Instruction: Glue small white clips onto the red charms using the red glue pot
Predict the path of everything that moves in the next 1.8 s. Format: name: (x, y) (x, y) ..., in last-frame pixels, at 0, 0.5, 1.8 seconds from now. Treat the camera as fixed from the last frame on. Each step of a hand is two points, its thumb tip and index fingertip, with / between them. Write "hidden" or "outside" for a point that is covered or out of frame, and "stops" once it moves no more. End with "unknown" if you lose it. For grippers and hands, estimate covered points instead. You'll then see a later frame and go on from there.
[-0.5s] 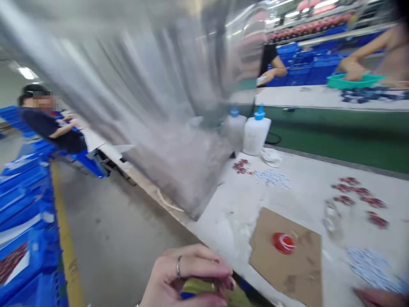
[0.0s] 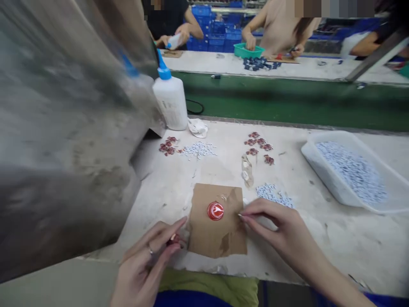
small red charm: (174, 240) hidden (206, 231)
small white clip: (240, 216) (224, 207) (212, 225)
right hand: (248, 215)/(245, 220) (234, 209)/(225, 211) (221, 227)/(212, 230)

